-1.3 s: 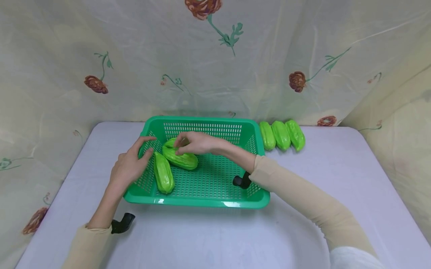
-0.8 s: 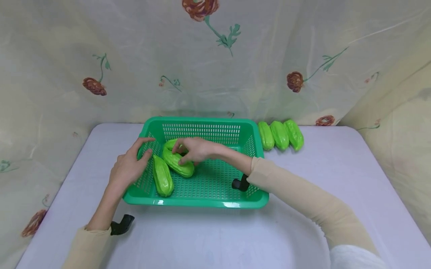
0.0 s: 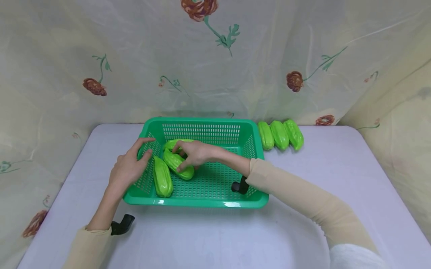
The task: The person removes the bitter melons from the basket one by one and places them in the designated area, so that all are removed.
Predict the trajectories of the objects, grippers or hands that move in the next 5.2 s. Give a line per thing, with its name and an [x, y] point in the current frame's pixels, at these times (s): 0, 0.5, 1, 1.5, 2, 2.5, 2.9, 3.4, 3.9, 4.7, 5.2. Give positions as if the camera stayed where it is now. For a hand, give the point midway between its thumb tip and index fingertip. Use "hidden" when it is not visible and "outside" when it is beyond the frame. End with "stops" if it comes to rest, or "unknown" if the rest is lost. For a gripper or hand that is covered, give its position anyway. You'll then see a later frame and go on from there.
green bitter melon: [179, 164] [181, 162] [181, 158] [188, 152] [204, 142] [237, 127] [266, 120] [292, 120] [308, 123] [313, 130] [311, 133]
right hand: [183, 159] [184, 157] [184, 153] [191, 147] [207, 139] [241, 124] [270, 116] [295, 115] [310, 120] [314, 125] [313, 127]

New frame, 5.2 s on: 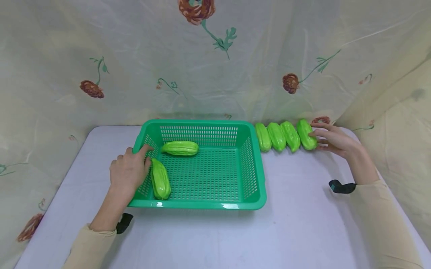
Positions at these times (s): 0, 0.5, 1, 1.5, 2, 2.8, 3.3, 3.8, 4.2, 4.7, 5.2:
right hand: [309, 128] [308, 129] [310, 129] [310, 121] [289, 117] [240, 130] [207, 134] [190, 132] [191, 135] [188, 139] [189, 145]

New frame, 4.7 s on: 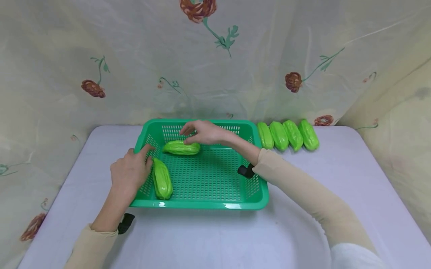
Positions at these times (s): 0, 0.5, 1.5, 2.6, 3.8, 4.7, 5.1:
green bitter melon: [182, 148] [179, 148] [179, 150] [184, 134] [251, 115] [300, 111] [319, 116]
right hand: [190, 139] [191, 145] [192, 147] [200, 131] [262, 118] [310, 117] [325, 122]

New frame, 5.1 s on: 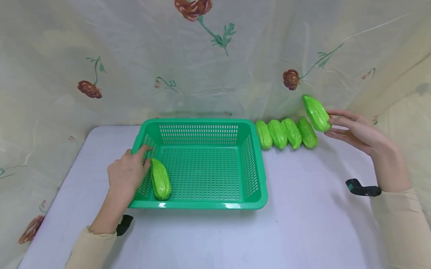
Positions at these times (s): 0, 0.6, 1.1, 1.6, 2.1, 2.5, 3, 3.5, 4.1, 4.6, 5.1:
green bitter melon: [317, 114] [324, 126] [322, 133] stops
right hand: [324, 119] [331, 130] [328, 134] [324, 134] [328, 125] [317, 114] [291, 110] [253, 115] [209, 133] [185, 137] [178, 150]

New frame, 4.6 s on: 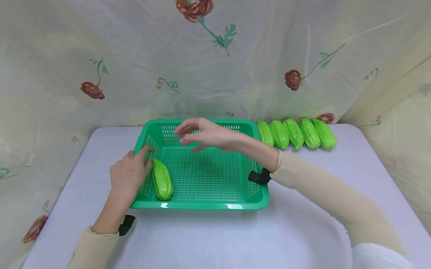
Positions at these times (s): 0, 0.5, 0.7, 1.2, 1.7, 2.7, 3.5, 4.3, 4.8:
green bitter melon: [162, 179] [162, 179] [162, 179] [162, 179] [163, 180] [171, 180] [184, 147] [249, 122] [288, 116]
right hand: [186, 138] [180, 151] [178, 156] [172, 161] [168, 165] [170, 167] [184, 134] [250, 111] [288, 105]

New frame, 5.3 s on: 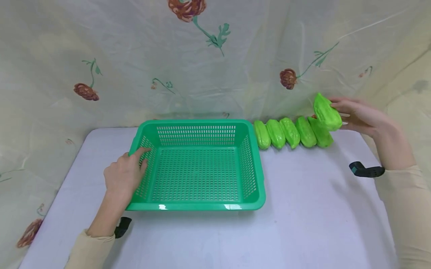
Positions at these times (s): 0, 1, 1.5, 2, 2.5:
green bitter melon: [327, 112] [337, 132] stops
right hand: [324, 105] [334, 119] unknown

